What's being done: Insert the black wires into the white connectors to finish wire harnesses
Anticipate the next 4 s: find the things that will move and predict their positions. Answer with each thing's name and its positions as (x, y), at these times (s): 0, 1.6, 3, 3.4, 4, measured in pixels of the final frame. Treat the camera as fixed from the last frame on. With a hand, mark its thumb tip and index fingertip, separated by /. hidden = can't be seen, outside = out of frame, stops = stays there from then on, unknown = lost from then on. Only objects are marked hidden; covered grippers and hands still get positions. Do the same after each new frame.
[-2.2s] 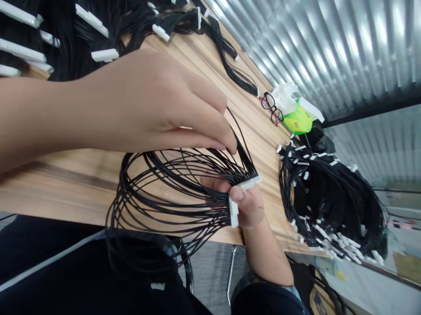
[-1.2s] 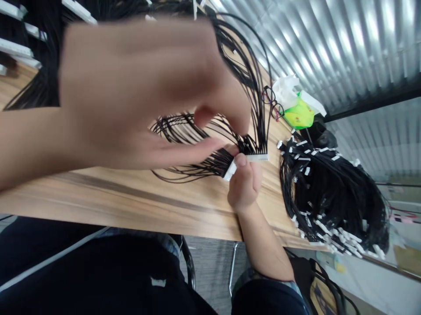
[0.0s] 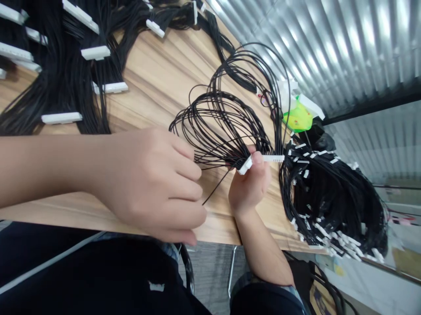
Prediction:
black wire harness with white connectors: (230, 123) (168, 200) (224, 124) (226, 119) (219, 123)
left hand: (196, 233)/(174, 203) (219, 154)/(216, 160) unknown

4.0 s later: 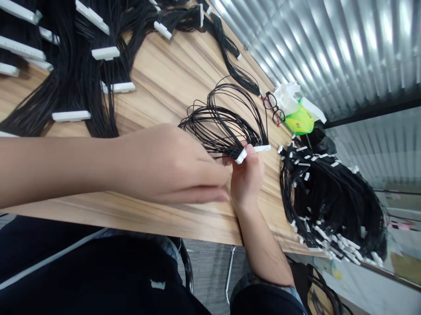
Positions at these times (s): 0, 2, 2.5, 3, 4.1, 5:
left hand: (222, 188)/(201, 184) (243, 155)/(201, 162) (222, 144)/(205, 152) (219, 236)/(167, 207) (214, 145)/(219, 154) (214, 221)/(182, 201)
right hand: (249, 144)/(235, 148) (235, 170)/(216, 162) (228, 163)/(205, 162) (253, 152)/(232, 152) (239, 169)/(225, 161) (252, 151)/(234, 153)

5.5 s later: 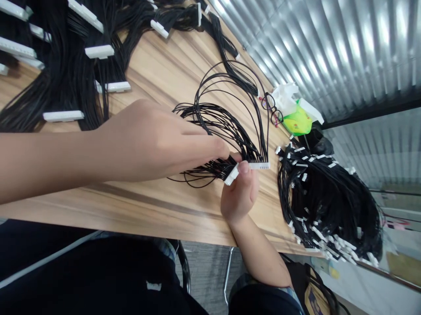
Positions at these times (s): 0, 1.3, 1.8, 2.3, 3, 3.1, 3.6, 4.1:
black wire harness with white connectors: (224, 127) (220, 125) (220, 125) (218, 127) (194, 142) (191, 145) (197, 159) (349, 163)
left hand: (204, 137)/(219, 149) (211, 152)/(211, 150) (207, 232)/(182, 213) (198, 132)/(209, 139) (195, 135)/(197, 144) (197, 136)/(201, 144) unknown
right hand: (247, 163)/(224, 158) (228, 169)/(209, 159) (249, 155)/(227, 155) (235, 164)/(214, 158) (218, 156)/(199, 164) (217, 156)/(196, 164) (230, 160)/(194, 165) (419, 222)/(361, 200)

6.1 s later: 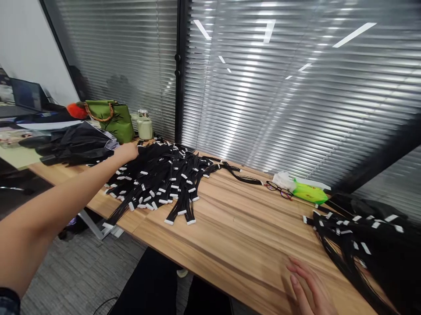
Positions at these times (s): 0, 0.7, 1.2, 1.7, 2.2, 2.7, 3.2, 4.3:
black wire harness with white connectors: hidden (231, 175) (258, 197) (243, 209) (226, 196) (226, 195) (226, 196) (239, 199)
left hand: (149, 144)/(145, 140) (210, 145)/(208, 149) (245, 210)/(242, 205) unknown
right hand: (290, 279)/(285, 271) (234, 229)/(236, 224) (244, 217)/(236, 218) (235, 224)/(230, 240) (236, 214)/(229, 225) (232, 212)/(231, 223) (237, 214)/(235, 231) (251, 209)/(251, 227)

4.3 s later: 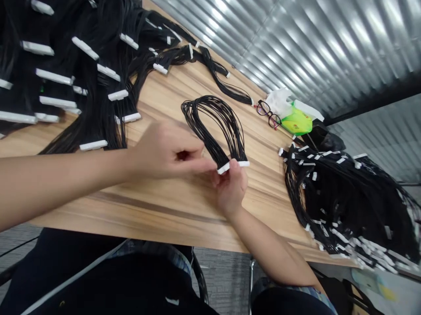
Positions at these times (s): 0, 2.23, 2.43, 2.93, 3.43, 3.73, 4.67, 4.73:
black wire harness with white connectors: (216, 129) (243, 117) (236, 120) (239, 124) (238, 124) (235, 123) (236, 120) (239, 122)
left hand: (220, 159)/(186, 167) (199, 159)/(216, 163) (204, 161)/(211, 162) (202, 201)/(183, 190) (207, 158)/(218, 158) (210, 156)/(216, 160) (218, 181)/(195, 162) (209, 205)/(186, 179)
right hand: (234, 152)/(222, 174) (233, 175)/(222, 172) (234, 174)/(221, 173) (253, 150)/(235, 166) (247, 164)/(232, 168) (245, 169)/(229, 171) (246, 163)/(231, 172) (250, 160)/(233, 169)

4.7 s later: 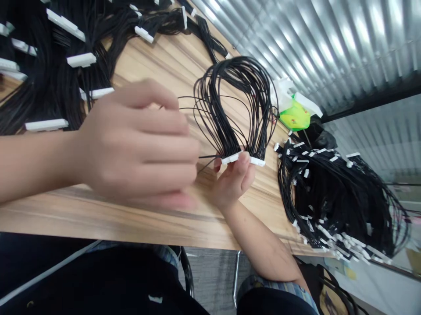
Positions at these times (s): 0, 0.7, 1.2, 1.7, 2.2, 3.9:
black wire harness with white connectors: (235, 107) (225, 112) (223, 116) (217, 115) (226, 113) (213, 123)
left hand: (192, 208)/(167, 175) (190, 149)/(204, 157) (193, 152)/(202, 160) (205, 164)/(181, 155) (200, 199)/(184, 191) (203, 154)/(187, 155)
right hand: (244, 154)/(225, 165) (234, 170)/(220, 163) (227, 165)/(215, 163) (227, 158)/(208, 166) (237, 160)/(215, 167) (222, 158)/(209, 173)

